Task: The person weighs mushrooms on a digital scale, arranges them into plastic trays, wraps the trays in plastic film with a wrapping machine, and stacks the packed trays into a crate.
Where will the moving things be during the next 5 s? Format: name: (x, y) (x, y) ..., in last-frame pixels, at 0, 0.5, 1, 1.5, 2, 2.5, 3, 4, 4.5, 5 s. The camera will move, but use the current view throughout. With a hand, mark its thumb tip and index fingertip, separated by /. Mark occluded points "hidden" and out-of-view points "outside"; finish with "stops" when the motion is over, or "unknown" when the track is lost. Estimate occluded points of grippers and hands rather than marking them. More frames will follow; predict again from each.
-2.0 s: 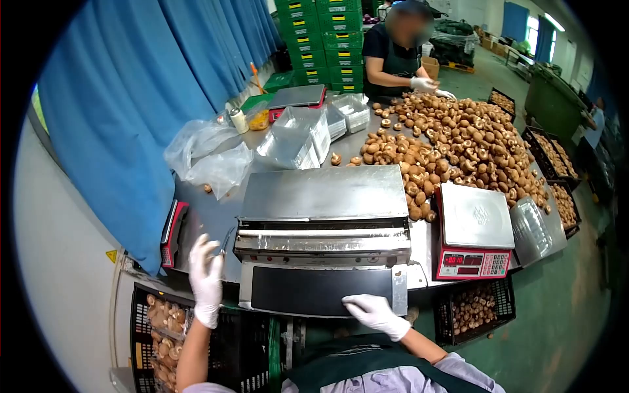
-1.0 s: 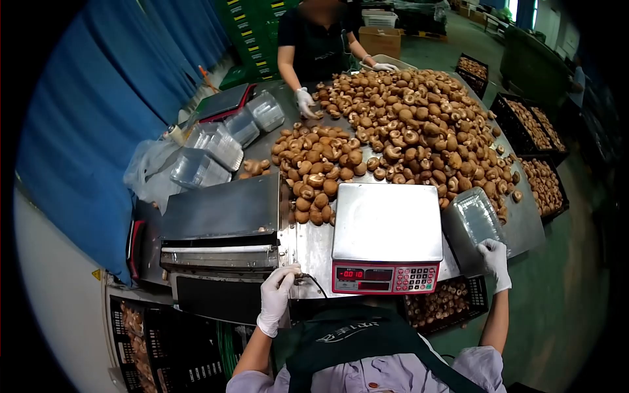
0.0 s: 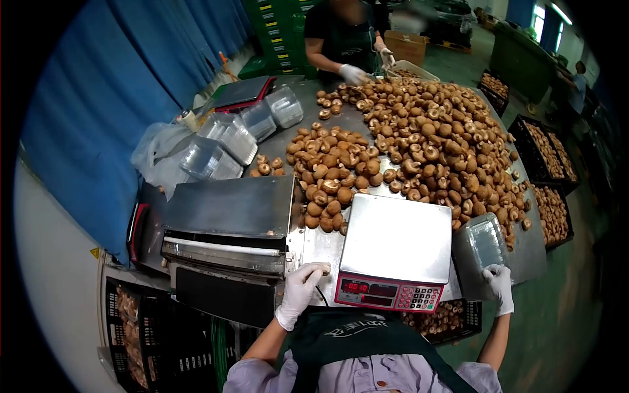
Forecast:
clear shallow plastic tray: (486, 248) (434, 253) (397, 236) (390, 251) stops
clear deep plastic tray: (200, 158) (200, 158) (200, 158) (202, 157) (205, 158) (205, 153) (206, 147) (149, 154) (168, 175) (168, 175)
clear deep plastic tray: hidden hidden hidden hidden hidden hidden hidden (203, 160) (205, 159) (193, 152)
left hand: (319, 272)/(326, 269) (303, 261)/(307, 256) (207, 183)/(199, 175) (212, 174)/(207, 168) (212, 173)/(209, 167) (209, 167)/(207, 161) (204, 160)/(201, 152) (156, 166)/(149, 159) (220, 178)/(215, 175) (201, 153)/(199, 152)
right hand: (483, 273)/(484, 273) (438, 263)/(440, 261) (405, 256)/(408, 246) (307, 199)/(306, 191) (233, 180)/(241, 178) (226, 174)/(219, 168) (222, 170)/(213, 160) (259, 164)/(254, 156) (242, 171)/(244, 169) (222, 174)/(214, 164)

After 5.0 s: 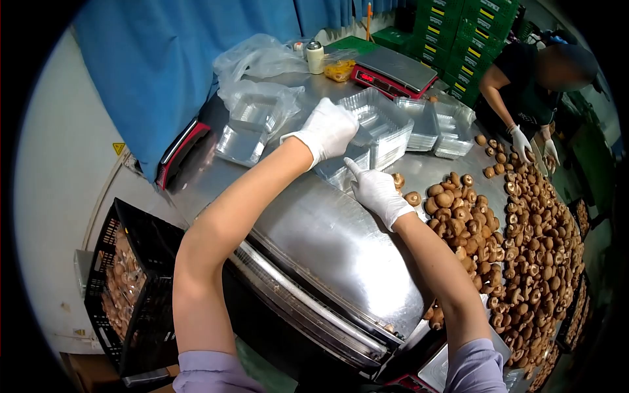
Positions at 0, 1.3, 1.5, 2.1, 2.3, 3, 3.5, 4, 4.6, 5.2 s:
clear deep plastic tray: (329, 123) (245, 143) (244, 144) (244, 144) (244, 144) (244, 144) (244, 144) (244, 144) (244, 144) hidden
large handful of brown mushrooms: (438, 298) (438, 298) (438, 298) (438, 298) (438, 298) (438, 298) (443, 288) (442, 286) (462, 287) (479, 369)
left hand: (344, 136)/(341, 131) (246, 137)/(246, 133) (276, 134)/(281, 128) (488, 379)/(495, 359) (491, 373)/(497, 355) (413, 302)/(399, 300) (423, 284)/(433, 281) (434, 281)/(443, 274) (456, 279)/(469, 274) (486, 366)/(490, 358)
right hand: (354, 183)/(347, 157) (477, 260)/(479, 243) (510, 312)/(513, 298) outside outside (487, 381)/(502, 369) (462, 277)/(474, 256) (446, 294)/(457, 264) (472, 295)/(484, 265) (489, 379)/(506, 358)

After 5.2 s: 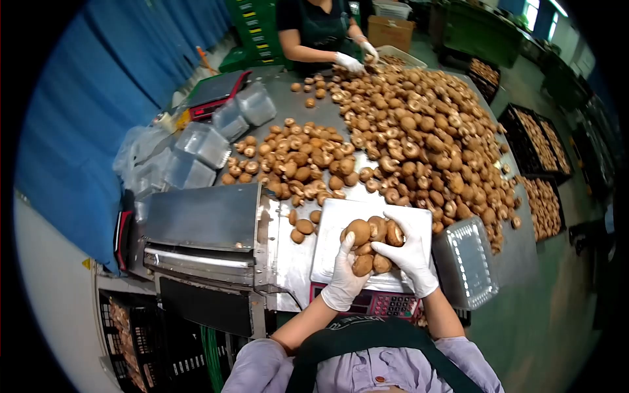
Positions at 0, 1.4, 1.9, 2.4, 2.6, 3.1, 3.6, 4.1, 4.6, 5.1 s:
small handful of brown mushrooms: (302, 228) (302, 228) (302, 228) (301, 216) (298, 213) (377, 247) (373, 266) hidden hidden hidden
round brown mushroom: hidden hidden hidden hidden hidden (374, 234) (308, 212) (326, 218) (339, 222) (335, 224)
small brown mushroom: hidden hidden hidden hidden hidden hidden (363, 262) (363, 263) (428, 271) hidden
left hand: (348, 233)/(367, 226) (294, 291)/(298, 286) (291, 272)/(290, 264) (308, 225)/(301, 212) (308, 222)/(300, 204) (375, 275)/(378, 237) (318, 225)/(313, 209) (328, 233)/(332, 218) (341, 238)/(341, 233) (326, 223)/(326, 215)
right hand: (373, 245)/(384, 215) (416, 256)/(425, 233) (409, 252)/(418, 229) (419, 258)/(430, 236) (420, 260)/(431, 238) (399, 260)/(410, 237) (407, 270)/(420, 247) (367, 271)/(366, 254) (428, 275)/(430, 258) (447, 315)/(453, 301)

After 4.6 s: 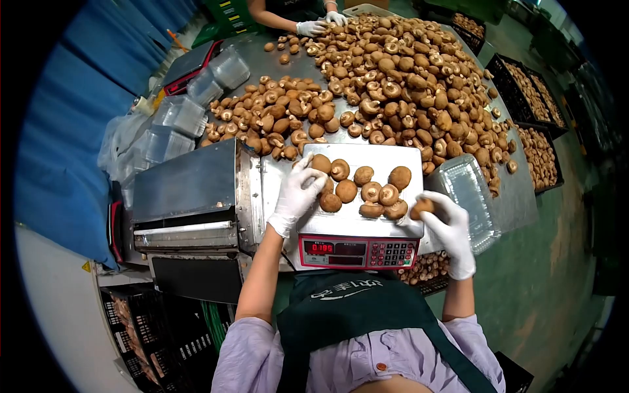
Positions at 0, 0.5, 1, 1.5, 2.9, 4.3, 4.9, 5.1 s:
left hand: (323, 181)/(323, 177) (305, 167)/(305, 159) (346, 202)/(343, 172) (345, 199)/(341, 172) (276, 178)/(279, 172) (212, 352)/(210, 347) (215, 332)/(214, 324) (241, 296)/(238, 283)
right hand: (423, 213)/(423, 194) (449, 261)/(454, 244) (397, 181)/(401, 159) (395, 175)/(399, 158) (382, 137)/(385, 112) (347, 211)/(351, 204) (416, 197)/(415, 192) (410, 199)/(411, 192)

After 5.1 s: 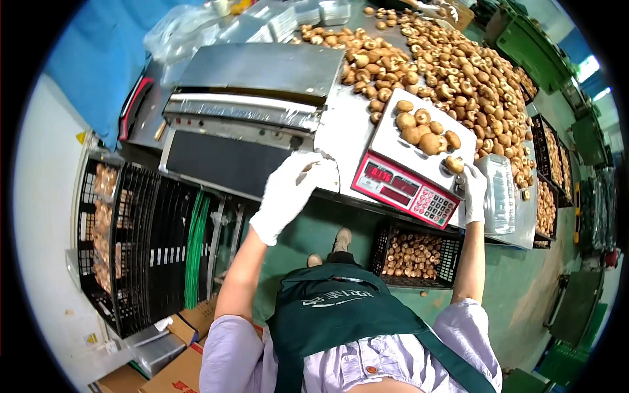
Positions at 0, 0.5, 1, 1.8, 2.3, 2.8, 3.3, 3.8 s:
clear shallow plastic tray: (429, 138) (424, 135) (428, 133) (413, 118) (264, 67) (244, 65) (236, 59) (236, 59)
large handful of brown mushrooms: (426, 134) (420, 128) (423, 128) (411, 115) (264, 66) (245, 64) (240, 59) (240, 59)
round brown mushroom: (404, 106) (398, 103) (398, 101) (384, 87) (238, 52) (221, 52) (216, 47) (216, 47)
sheet of clear plastic film: hidden hidden hidden hidden hidden hidden (230, 96) (172, 21)
left hand: (316, 173)/(318, 159) (386, 112)/(381, 105) (388, 101)/(381, 100) (369, 97)/(368, 98) (229, 66)/(231, 66) (210, 73)/(216, 71) (186, 102)/(191, 98) (117, 49)/(124, 44)
right hand: (463, 168)/(462, 164) (461, 155)/(459, 152) (475, 144)/(473, 145) (456, 133)/(458, 135) (315, 67)/(321, 70) (299, 70)/(310, 71) (288, 117)/(282, 107) outside/(273, 7)

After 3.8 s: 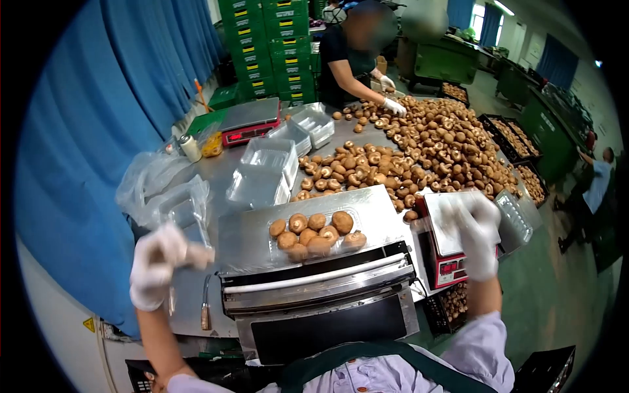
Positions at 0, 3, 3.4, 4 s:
clear shallow plastic tray: (316, 239) hidden (399, 356) (375, 366)
large handful of brown mushrooms: (314, 235) hidden (400, 353) (372, 367)
sheet of clear plastic film: (319, 246) hidden (387, 335) (378, 354)

